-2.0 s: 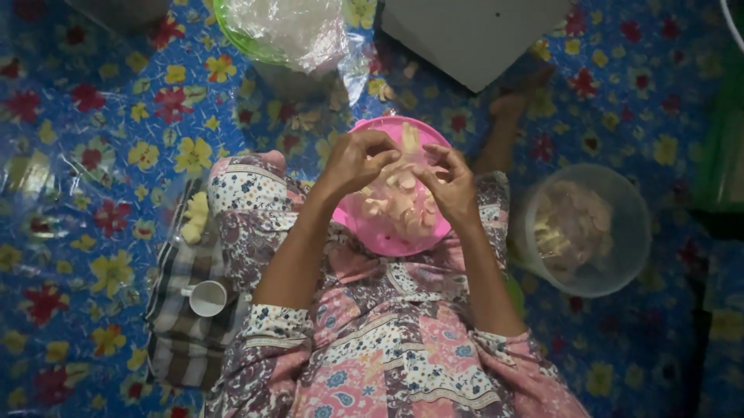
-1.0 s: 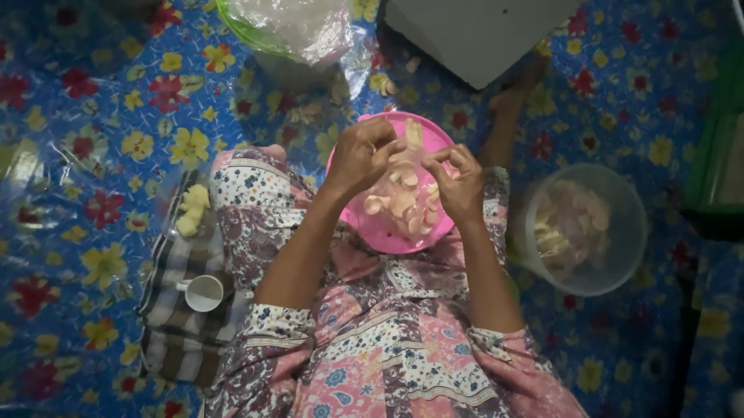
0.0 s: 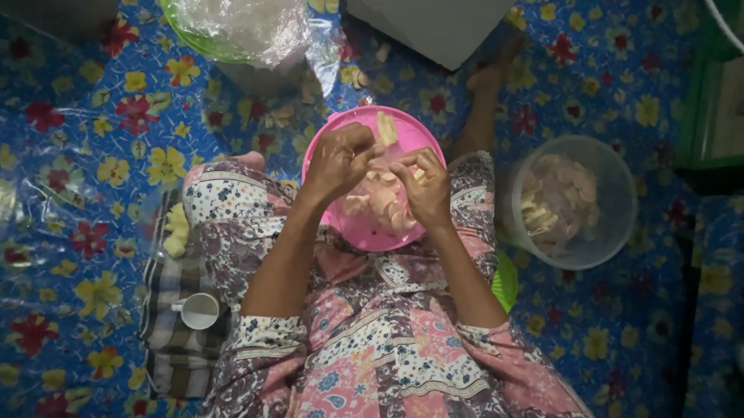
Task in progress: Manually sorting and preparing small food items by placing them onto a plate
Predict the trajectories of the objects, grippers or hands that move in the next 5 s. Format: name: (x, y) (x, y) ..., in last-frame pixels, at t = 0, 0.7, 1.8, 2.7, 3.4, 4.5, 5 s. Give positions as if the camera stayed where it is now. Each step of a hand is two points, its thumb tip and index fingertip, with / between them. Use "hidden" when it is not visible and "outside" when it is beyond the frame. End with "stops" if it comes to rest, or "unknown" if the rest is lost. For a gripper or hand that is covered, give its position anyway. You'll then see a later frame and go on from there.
small clear bag of sausage slices and fries: (388, 176) (388, 178) (565, 210) hidden hidden hidden hidden
small clear bag of sausage slices: hidden hidden (408, 216) (397, 219) (395, 218) (406, 195) (402, 188)
left hand: (382, 155)/(369, 157) (378, 150)/(370, 156) (364, 138)/(364, 133) (362, 156)/(359, 151) (373, 167)/(370, 162) (386, 177)/(405, 149) (387, 163)/(396, 147)
right hand: (390, 166)/(396, 164) (399, 172)/(402, 173) (561, 208)/(572, 196) (406, 221)/(416, 191) (402, 227)/(408, 198) (423, 186)/(425, 177) (414, 185)/(423, 165)

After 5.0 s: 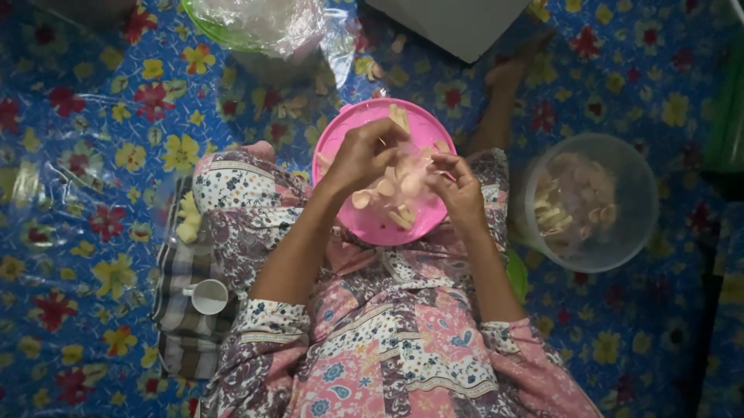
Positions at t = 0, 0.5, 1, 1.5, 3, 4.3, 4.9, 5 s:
small clear bag of sausage slices: (413, 176) (416, 178) (407, 181) (401, 174) (422, 166) (573, 189) hidden hidden
left hand: (399, 152)/(409, 137) (410, 164)/(408, 132) (409, 161)/(412, 155) (412, 149)/(405, 141) (379, 106)/(386, 93) (384, 137)/(387, 123) (399, 156)/(402, 142) (399, 155)/(401, 144)
right hand: (426, 176)/(436, 156) (427, 167)/(431, 155) (412, 167)/(419, 138) (414, 148)/(415, 146) (441, 154)/(440, 158) (435, 197)/(444, 180) (430, 195)/(433, 177) (432, 190)/(437, 179)

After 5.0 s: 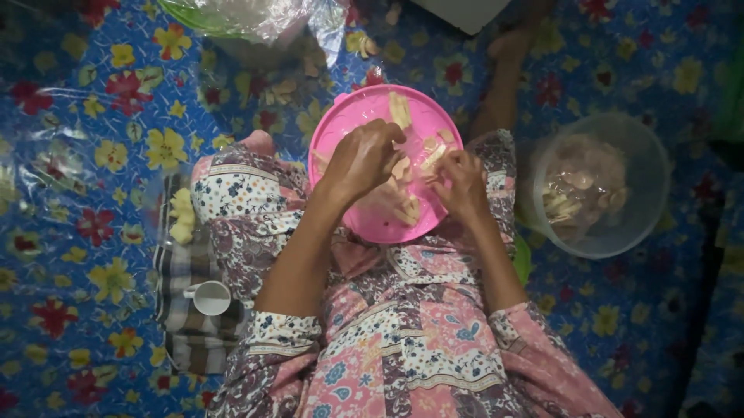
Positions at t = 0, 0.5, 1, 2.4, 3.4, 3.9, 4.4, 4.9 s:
small clear bag of sausage slices: (398, 168) (421, 179) (422, 170) (427, 176) (429, 168) (432, 166) (421, 179) (583, 172)
left hand: (399, 157)/(401, 144) (423, 175)/(428, 159) (420, 172)/(420, 147) (417, 176)/(430, 151) (435, 164)/(425, 162) (421, 166)/(415, 166) (416, 159)/(410, 168) (395, 146)/(400, 138)
right hand: (434, 184)/(438, 172) (418, 183)/(429, 168) (437, 161)/(437, 159) (444, 168)/(448, 161) (445, 167)/(449, 170) (448, 176)/(451, 180) (446, 179)/(451, 181) (601, 176)/(609, 173)

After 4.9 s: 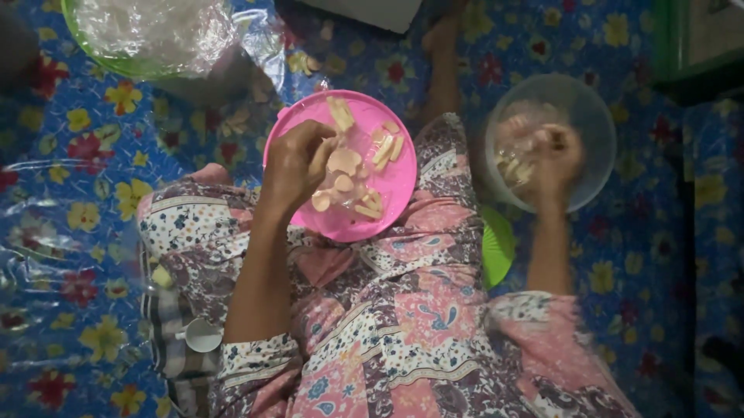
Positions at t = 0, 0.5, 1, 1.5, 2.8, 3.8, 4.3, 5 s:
small clear bag of sausage slices: (344, 163) (344, 163) (344, 163) (337, 173) (355, 171) (386, 143) (613, 116) (528, 137)
left hand: (334, 141)/(336, 133) (323, 142)/(326, 142) (303, 131)/(293, 105) (299, 142)/(293, 129) (362, 152)/(361, 150) (342, 117)/(351, 114) (335, 126)/(341, 123) (328, 118)/(326, 117)
right hand: (544, 134)/(549, 129) (555, 135)/(561, 112) (391, 176)/(386, 162) (337, 198)/(338, 174) (369, 155)/(372, 155) (407, 143)/(407, 148) (620, 128)/(628, 117) (469, 140)/(470, 130)

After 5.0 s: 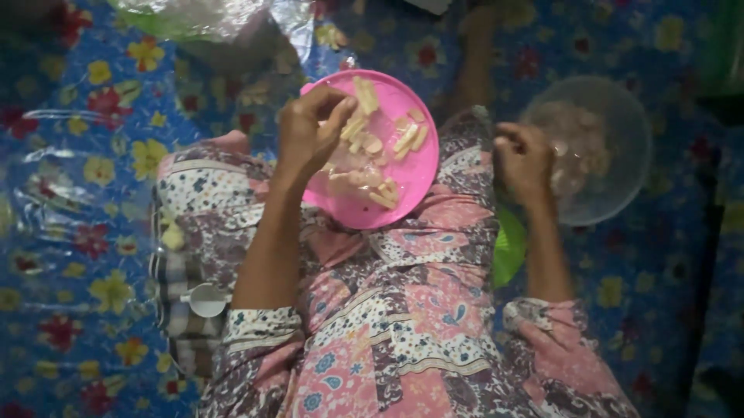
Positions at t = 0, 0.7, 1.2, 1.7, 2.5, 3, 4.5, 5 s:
small clear bag of potato sticks: (365, 95) (372, 98) (378, 95) (390, 103) (386, 131) (378, 117) (377, 144) (380, 144)
left hand: (354, 101)/(352, 99) (327, 111)/(326, 93) (330, 115)/(328, 99) (341, 119)/(336, 96) (372, 136)/(352, 92) (359, 127)/(351, 101) (371, 126)/(364, 128) (363, 119)/(369, 129)
right hand: (496, 138)/(499, 127) (387, 115)/(390, 94) (384, 102)/(386, 93) (391, 111)/(401, 100) (397, 141)/(401, 112) (410, 119)/(413, 112) (391, 133)/(393, 134) (403, 142)/(410, 144)

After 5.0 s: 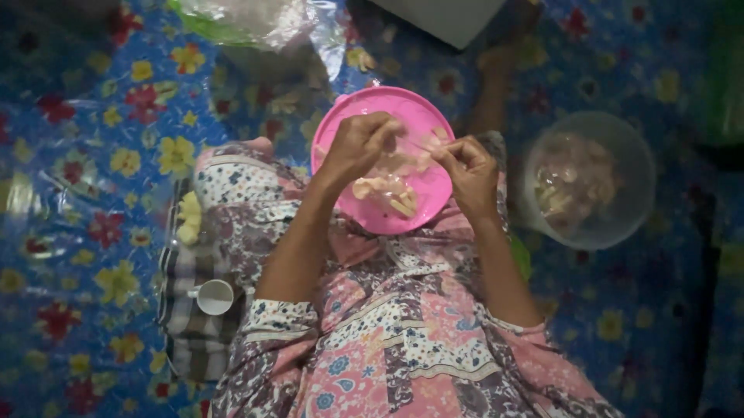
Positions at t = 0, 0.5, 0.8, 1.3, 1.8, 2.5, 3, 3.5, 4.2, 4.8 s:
small clear bag of potato sticks: (413, 149) (554, 166) (676, 168) (600, 189) hidden hidden hidden hidden hidden hidden
small clear bag of potato sticks and sausage: (435, 143) (435, 143) (435, 143) (435, 143) (435, 143) (426, 151) (425, 148) (412, 159) (423, 172) (403, 169)
left hand: (399, 124)/(403, 135) (383, 119)/(389, 110) (381, 119)/(387, 118) (381, 120)/(386, 116) (361, 116)/(357, 91) (358, 124)/(359, 109) (406, 137)/(407, 123) (404, 155)/(404, 134) (413, 169)/(415, 160) (397, 150)/(401, 146)
right hand: (432, 150)/(438, 153) (596, 158)/(598, 156) (701, 174)/(702, 174) (605, 187)/(613, 177) (435, 163)/(437, 152) (426, 165)/(434, 155) (435, 152)/(438, 150) (418, 164)/(423, 159) (432, 151)/(432, 145) (419, 149)/(421, 139)

